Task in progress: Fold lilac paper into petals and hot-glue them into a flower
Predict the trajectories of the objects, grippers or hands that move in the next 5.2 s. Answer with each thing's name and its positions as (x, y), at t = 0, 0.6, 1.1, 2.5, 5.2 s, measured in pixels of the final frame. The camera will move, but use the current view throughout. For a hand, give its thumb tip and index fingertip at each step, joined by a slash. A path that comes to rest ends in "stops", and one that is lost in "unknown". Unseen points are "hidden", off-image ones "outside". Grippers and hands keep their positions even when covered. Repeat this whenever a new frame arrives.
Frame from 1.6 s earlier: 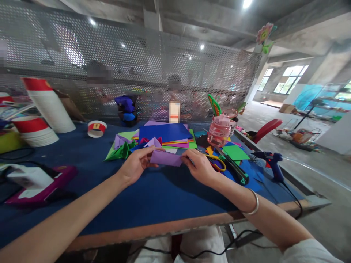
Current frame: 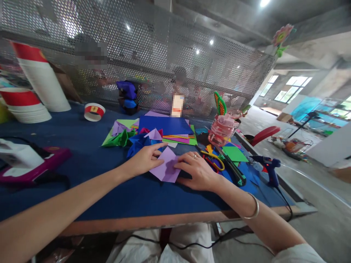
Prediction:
lilac folding paper: (167, 166) (166, 170) (169, 170) (168, 172) (169, 175)
left hand: (167, 161)/(170, 143) (165, 165)/(169, 147) (163, 171)/(173, 171) (156, 197)/(164, 204) (162, 221)/(175, 202)
right hand: (178, 175)/(175, 169) (174, 191)/(175, 182) (177, 184)/(179, 183) (172, 178)/(179, 180) (183, 174)/(177, 170)

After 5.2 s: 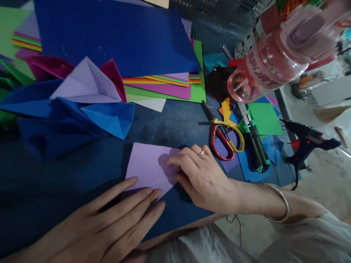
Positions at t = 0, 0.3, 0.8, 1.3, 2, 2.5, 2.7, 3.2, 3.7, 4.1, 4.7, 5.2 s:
lilac folding paper: (153, 171) (154, 167) (152, 170) (154, 177) (159, 178) (160, 175) (161, 175) (161, 173) (161, 172) (161, 171) (158, 177) (157, 178)
left hand: (149, 254)/(167, 218) (155, 239)/(173, 199) (154, 246)/(167, 210) (111, 200)/(152, 202) (133, 196)/(150, 206) (153, 188)/(154, 188) (152, 187)/(148, 192) (151, 186)/(147, 189) (153, 181)/(141, 182) (155, 181)/(145, 180) (155, 186)/(148, 193) (157, 187)/(150, 194)
right hand: (178, 173)/(167, 164) (178, 173)/(169, 164) (179, 173)/(169, 164) (180, 176)/(171, 179) (180, 203)/(156, 206) (179, 204)/(156, 206) (178, 205)/(157, 205) (175, 207)/(150, 207) (174, 210)/(150, 208) (175, 210)/(150, 207) (163, 198)/(168, 176) (162, 191)/(168, 182)

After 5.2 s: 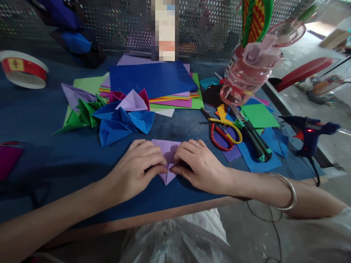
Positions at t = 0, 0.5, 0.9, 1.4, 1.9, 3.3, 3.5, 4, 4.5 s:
left hand: (168, 165)/(163, 172) (167, 166)/(160, 175) (164, 166)/(163, 169) (165, 165)/(163, 168) (165, 165)/(160, 170) (146, 152)/(149, 142) (144, 155)/(154, 149) (150, 195)/(164, 184) (163, 194)/(169, 176)
right hand: (172, 167)/(177, 164) (171, 167)/(177, 164) (178, 186)/(166, 185) (176, 190)/(164, 181) (176, 192)/(162, 183) (178, 202)/(161, 184) stops

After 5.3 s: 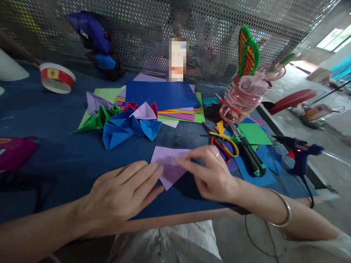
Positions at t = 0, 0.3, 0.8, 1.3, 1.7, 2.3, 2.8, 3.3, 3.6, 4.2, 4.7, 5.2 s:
lilac folding paper: (169, 165) (171, 161) (177, 163) (176, 166) (175, 165) (171, 165) (172, 164) (172, 162) stops
left hand: (160, 181)/(162, 170) (170, 200)/(179, 185) (153, 181)/(174, 177) (162, 191)/(175, 185) (163, 195)/(177, 191) (164, 196)/(180, 190) (162, 199)/(179, 182) (169, 205)/(182, 185) (170, 204)/(182, 184) (170, 202)/(181, 185) (164, 200)/(181, 186) (168, 205)/(180, 186)
right hand: (197, 170)/(175, 161) (194, 150)/(182, 151) (190, 178)/(188, 179) (187, 184)/(181, 183) (186, 180)/(184, 180) (176, 170)/(183, 169) (176, 170)/(183, 168) (176, 170)/(183, 168) (175, 170)/(182, 168) (174, 170)/(182, 165) (181, 164)/(185, 154) (179, 175)/(182, 154)

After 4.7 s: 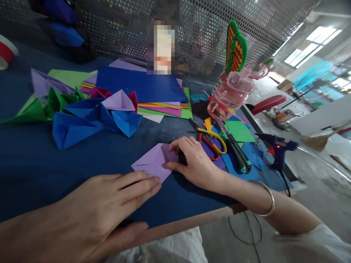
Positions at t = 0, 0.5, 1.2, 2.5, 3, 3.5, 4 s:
lilac folding paper: (156, 163) (156, 162) (159, 163) (150, 183) (145, 179) (145, 178) (149, 173)
left hand: (140, 212)/(163, 192) (145, 217)/(162, 192) (141, 210)/(159, 193) (132, 223)/(147, 204) (126, 237)/(142, 215) (125, 238)/(146, 210) (140, 233)/(154, 208)
right hand: (164, 165)/(170, 153) (162, 178)/(165, 153) (179, 153)/(172, 139) (170, 204)/(164, 200) (154, 187)/(158, 184) (153, 183)/(160, 181) (155, 182)/(158, 172)

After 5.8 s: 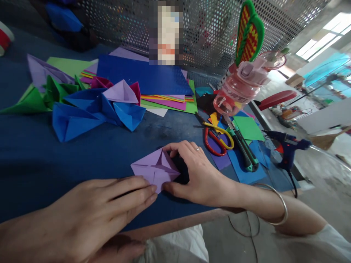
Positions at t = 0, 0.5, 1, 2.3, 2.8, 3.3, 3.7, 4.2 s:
lilac folding paper: (156, 169) (156, 171) (156, 172) (145, 115) (146, 122) (139, 116) (132, 130) (123, 133)
right hand: (168, 185)/(164, 154) (180, 174)/(166, 150) (183, 174)/(167, 153) (157, 121)/(157, 123) (139, 144)/(148, 132) (149, 134)/(151, 132) (152, 141)/(152, 142) (152, 141)/(156, 146)

